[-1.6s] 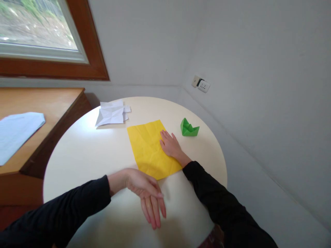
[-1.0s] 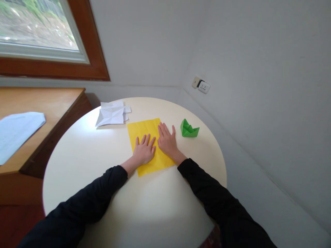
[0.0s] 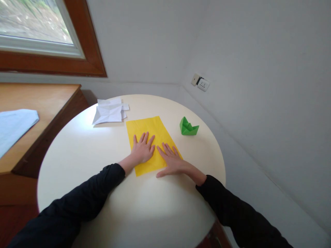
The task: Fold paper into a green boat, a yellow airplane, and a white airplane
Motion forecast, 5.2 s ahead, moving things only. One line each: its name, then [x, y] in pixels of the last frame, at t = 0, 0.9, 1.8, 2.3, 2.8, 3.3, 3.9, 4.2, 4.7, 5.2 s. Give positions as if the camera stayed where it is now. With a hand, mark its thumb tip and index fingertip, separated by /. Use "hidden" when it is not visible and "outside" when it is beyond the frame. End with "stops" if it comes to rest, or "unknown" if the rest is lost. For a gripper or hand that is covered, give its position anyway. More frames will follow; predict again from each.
right hand: [155, 176]/[157, 147] [157, 169]/[160, 164] [158, 168]/[159, 164] [158, 168]/[159, 163] [157, 169]/[159, 163] [158, 170]/[158, 163] [158, 171]/[158, 163] [158, 171]/[158, 163] [164, 165]/[163, 159] [168, 166]/[166, 158]

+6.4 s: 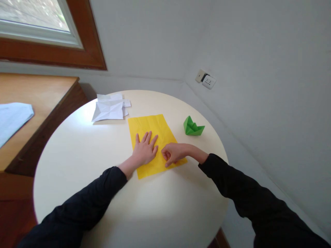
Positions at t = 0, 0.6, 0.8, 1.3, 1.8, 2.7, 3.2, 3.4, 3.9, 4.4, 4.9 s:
yellow paper sheet: [155, 145] [153, 144] [153, 144] [153, 145] [152, 142] [152, 140] [152, 140] [152, 139] [151, 140] [151, 140] [149, 136]
left hand: [157, 145]/[157, 136] [157, 145]/[156, 136] [157, 146]/[156, 136] [142, 148]/[143, 138] [136, 168]/[146, 154] [133, 164]/[144, 152] [132, 163]/[142, 150] [132, 160]/[140, 149] [131, 159]/[138, 148] [127, 159]/[138, 148] [131, 155]/[138, 150]
right hand: [167, 167]/[167, 162] [158, 144]/[155, 136] [159, 147]/[156, 137] [159, 147]/[157, 136] [159, 144]/[156, 135] [151, 162]/[147, 148] [160, 149]/[157, 141] [172, 142]/[167, 138] [176, 145]/[168, 139] [173, 145]/[167, 139] [173, 145]/[167, 141]

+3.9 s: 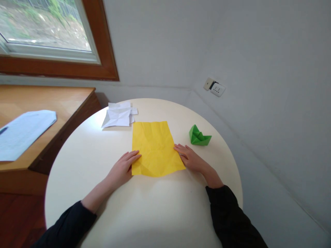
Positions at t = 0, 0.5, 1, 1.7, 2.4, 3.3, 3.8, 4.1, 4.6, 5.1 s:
yellow paper sheet: [154, 148] [154, 147] [153, 144] [150, 143] [149, 144] [149, 144] [149, 142] stops
left hand: [134, 166]/[141, 156] [130, 165]/[141, 155] [133, 162]/[140, 157] [131, 154]/[134, 159] [131, 152]/[131, 142] [151, 166]/[154, 156] [147, 159]/[149, 162] [145, 156]/[145, 159] [145, 155]/[143, 158] [146, 159]/[151, 153]
right hand: [180, 154]/[172, 148] [177, 154]/[171, 148] [177, 154]/[171, 150] [173, 153]/[171, 156] [165, 157]/[161, 149] [162, 164]/[153, 160] [160, 149]/[164, 156] [159, 147]/[162, 152] [159, 146]/[160, 148] [159, 146]/[160, 147]

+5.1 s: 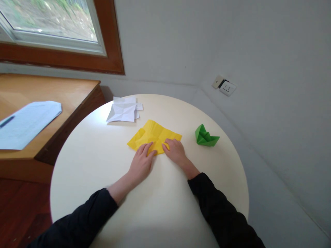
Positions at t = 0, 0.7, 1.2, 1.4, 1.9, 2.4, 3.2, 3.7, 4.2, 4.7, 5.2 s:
yellow paper sheet: [154, 137] [153, 137] [155, 138] [155, 138] [156, 138] [162, 144] [163, 156] [161, 158] [159, 153] stops
left hand: [151, 157]/[156, 151] [165, 170]/[161, 155] [170, 168]/[162, 153] [169, 168]/[162, 153] [169, 168]/[163, 154] [161, 163]/[159, 158] [155, 163]/[153, 151] [155, 166]/[156, 148] [140, 156]/[143, 146] [149, 162]/[144, 143] [139, 149]/[144, 148]
right hand: [164, 144]/[165, 145] [164, 144]/[165, 145] [163, 146]/[166, 140] [165, 147]/[167, 140] [173, 145]/[173, 141] [170, 165]/[167, 158] [158, 169]/[154, 169] [162, 146]/[158, 140] [165, 151]/[162, 140] [167, 150]/[165, 144] [168, 149]/[167, 145]

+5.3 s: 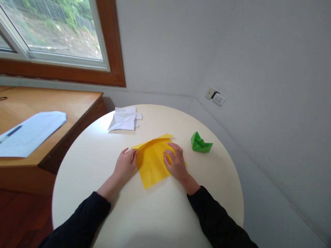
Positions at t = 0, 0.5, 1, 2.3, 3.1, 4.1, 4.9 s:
yellow paper sheet: [155, 158] [148, 152] [145, 159] [147, 150] [147, 150] [147, 152] [151, 150]
left hand: [136, 152]/[140, 154] [118, 150]/[119, 140] [110, 181]/[121, 174] [126, 168]/[125, 172] [127, 169]/[125, 172] [129, 168]/[134, 167] [129, 169]/[140, 162]
right hand: [166, 156]/[162, 154] [153, 170]/[151, 170] [162, 163]/[156, 161] [148, 166]/[150, 170] [148, 166]/[150, 170] [161, 163]/[154, 164] [154, 178]/[151, 165]

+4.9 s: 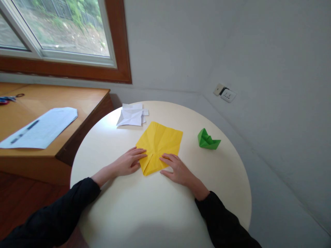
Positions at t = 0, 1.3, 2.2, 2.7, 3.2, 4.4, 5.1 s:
yellow paper sheet: [158, 145] [150, 136] [150, 164] [153, 155] [153, 149] [155, 142] [155, 141]
left hand: [137, 163]/[148, 156] [135, 133]/[135, 136] [126, 189]/[127, 189] [122, 171]/[135, 163] [136, 174]/[143, 167] [144, 163]/[147, 164] [146, 154]/[143, 157]
right hand: [161, 171]/[159, 159] [166, 105]/[163, 100] [142, 170]/[141, 155] [154, 158]/[146, 153] [154, 179]/[150, 166] [162, 165]/[155, 162] [165, 156]/[165, 159]

